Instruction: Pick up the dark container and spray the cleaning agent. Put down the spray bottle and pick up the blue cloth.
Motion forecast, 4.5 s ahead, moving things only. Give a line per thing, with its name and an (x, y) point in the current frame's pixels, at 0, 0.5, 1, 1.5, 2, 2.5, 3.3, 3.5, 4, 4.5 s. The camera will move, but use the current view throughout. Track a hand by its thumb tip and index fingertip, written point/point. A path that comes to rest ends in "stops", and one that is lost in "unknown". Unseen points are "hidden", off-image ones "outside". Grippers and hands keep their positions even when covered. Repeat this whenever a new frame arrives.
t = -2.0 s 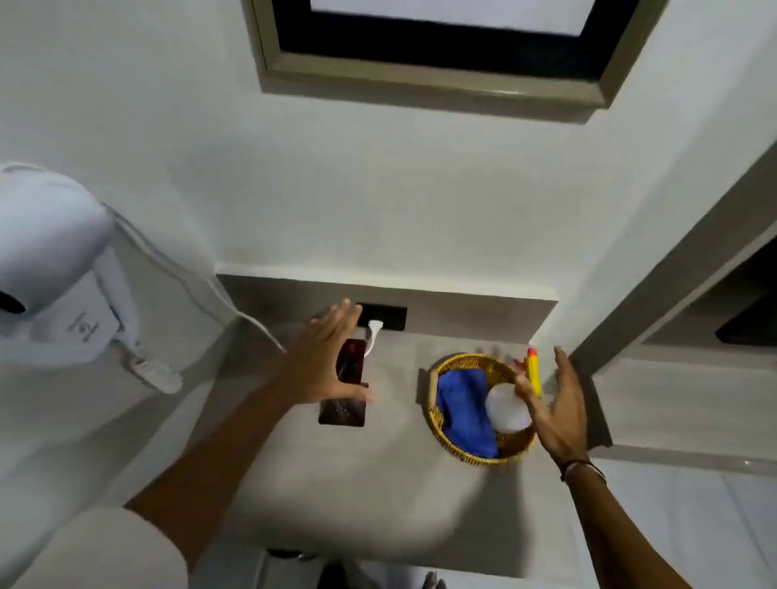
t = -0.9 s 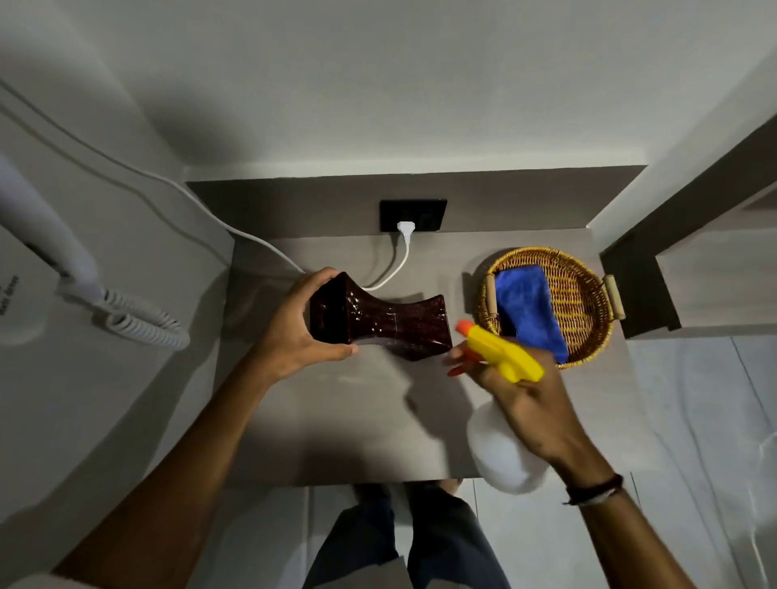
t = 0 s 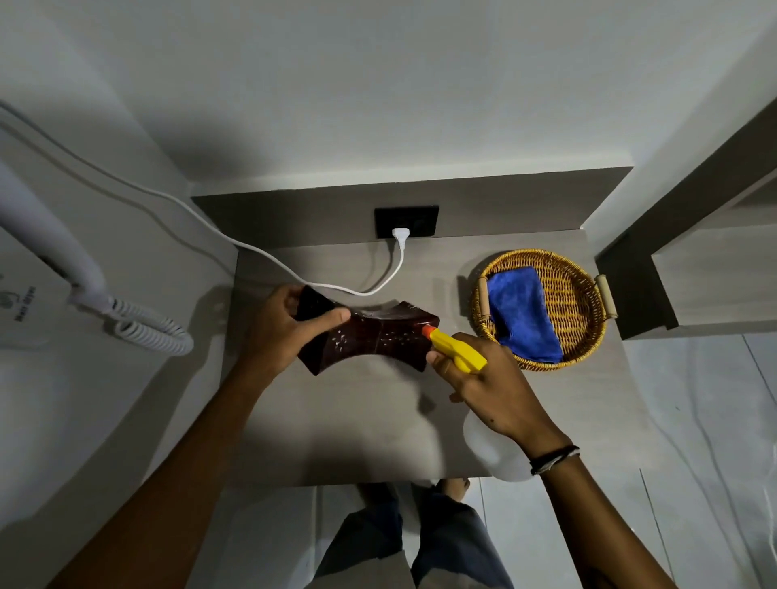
dark red hourglass-shaped vase: (369, 333) (362, 332) (361, 330) (373, 337) (372, 327) (369, 341) (385, 336) (391, 326) stops
white spray bottle with yellow trigger head: (486, 415) (447, 414) (472, 415) (464, 426) (463, 430) (454, 428) (594, 295) (590, 282) (578, 293) (581, 296)
blue cloth: (523, 315) (523, 315) (523, 315) (523, 315) (523, 315) (523, 315) (523, 315) (523, 315) (523, 315) (513, 293)
left hand: (344, 317)/(318, 294) (347, 338)/(332, 290) (330, 368)/(322, 302) (343, 311)/(331, 327) (351, 360)/(328, 288) (339, 322)/(328, 330) (377, 342)/(361, 304) (394, 359)/(365, 291) stops
right hand: (430, 350)/(440, 364) (388, 364)/(413, 382) (413, 355)/(427, 370) (401, 370)/(428, 388) (404, 370)/(423, 386) (397, 379)/(409, 385) (595, 258)/(616, 240) (591, 247)/(613, 224) (575, 269)/(607, 243) (510, 321)/(512, 285)

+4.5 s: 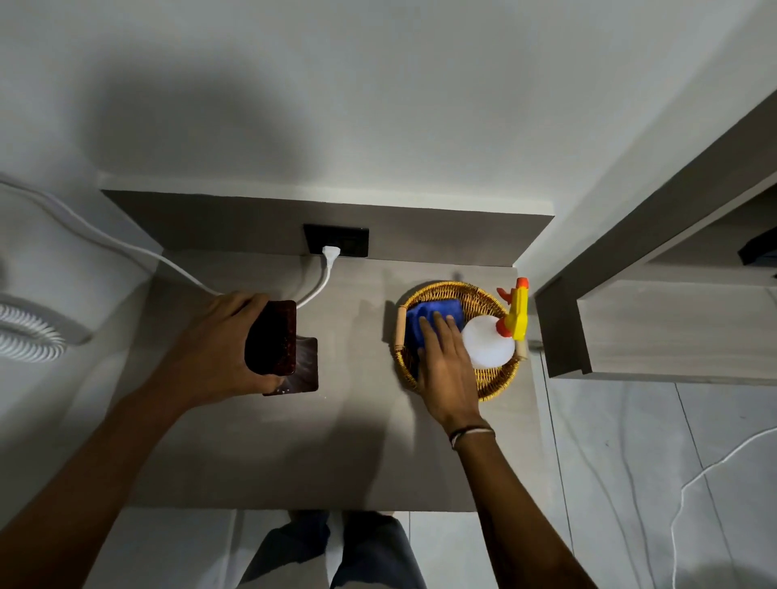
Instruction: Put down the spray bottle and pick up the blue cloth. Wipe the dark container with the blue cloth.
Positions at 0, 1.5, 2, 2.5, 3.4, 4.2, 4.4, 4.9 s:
dark red hourglass-shaped vase: (284, 350) (250, 366) (258, 371) (250, 370) (234, 361) (234, 379) (236, 380) (245, 382)
blue cloth: (431, 325) (387, 397) (219, 381) (228, 381) (342, 413) (335, 428) (323, 412) (322, 386)
left hand: (280, 389)/(267, 309) (221, 402)/(220, 322) (214, 409)/(216, 337) (204, 408)/(218, 332) (208, 375)/(207, 324) (194, 431)/(211, 329) (205, 432)/(199, 342) (213, 425)/(217, 348)
right hand: (421, 354)/(427, 318) (400, 398)/(402, 374) (240, 410)/(232, 349) (236, 419)/(230, 352) (355, 416)/(351, 371) (346, 419)/(334, 381) (337, 415)/(348, 364) (312, 423)/(317, 363)

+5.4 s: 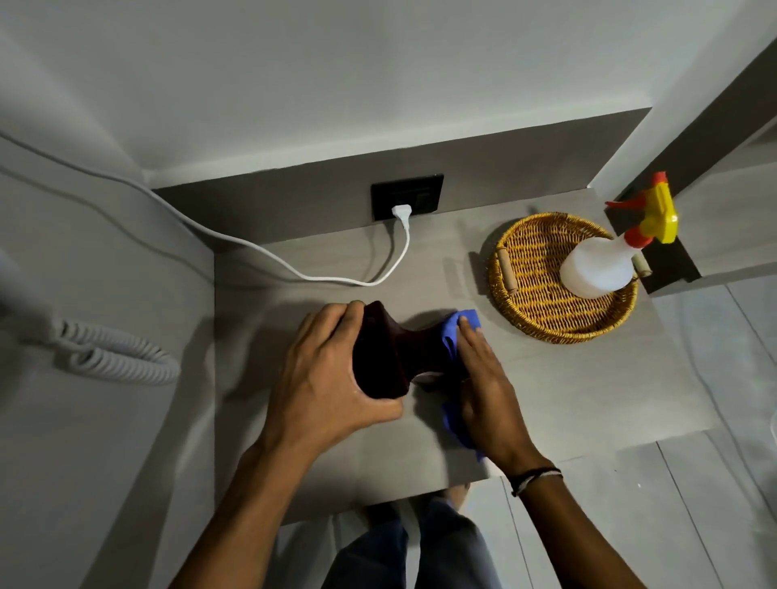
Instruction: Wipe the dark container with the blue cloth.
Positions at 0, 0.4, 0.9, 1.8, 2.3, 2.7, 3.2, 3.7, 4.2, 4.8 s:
dark red hourglass-shaped vase: (403, 351) (403, 350) (401, 345) (420, 343) (408, 347) (401, 344) (401, 343) (397, 351) (396, 349) (391, 361)
blue cloth: (458, 362) (453, 358) (467, 364) (471, 389) (471, 361) (451, 342) (447, 354) (480, 387) (471, 397) (431, 361)
left hand: (398, 402)/(363, 315) (399, 401)/(367, 316) (397, 389)/(359, 324) (420, 392)/(378, 275) (378, 400)/(363, 304) (383, 396)/(370, 306) (398, 392)/(377, 299) (389, 374)/(358, 324) (388, 399)/(350, 277) (384, 412)/(362, 318)
right hand: (470, 395)/(460, 333) (461, 397)/(451, 337) (483, 371)/(472, 319) (465, 366)/(451, 341) (490, 373)/(496, 317) (454, 385)/(454, 317) (445, 386)/(449, 316) (499, 372)/(488, 322) (456, 374)/(440, 350) (454, 384)/(453, 320)

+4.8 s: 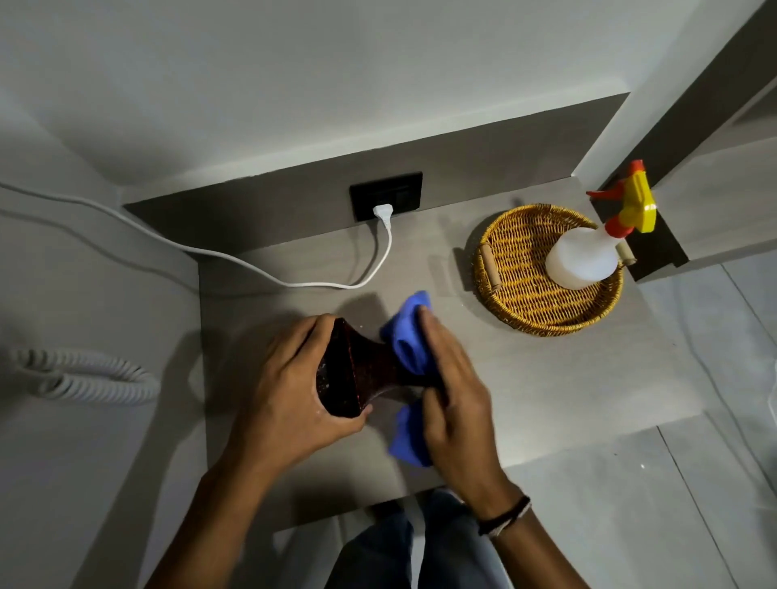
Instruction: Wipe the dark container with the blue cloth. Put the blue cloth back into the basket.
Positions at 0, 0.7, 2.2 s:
dark red hourglass-shaped vase: (370, 367) (368, 365) (424, 316)
blue cloth: (412, 364) (407, 357) (515, 252)
left hand: (366, 418)/(339, 325) (358, 415)/(328, 334) (465, 372)/(396, 280)
right hand: (435, 386)/(432, 322) (421, 397)/(408, 330) (497, 292)/(503, 248)

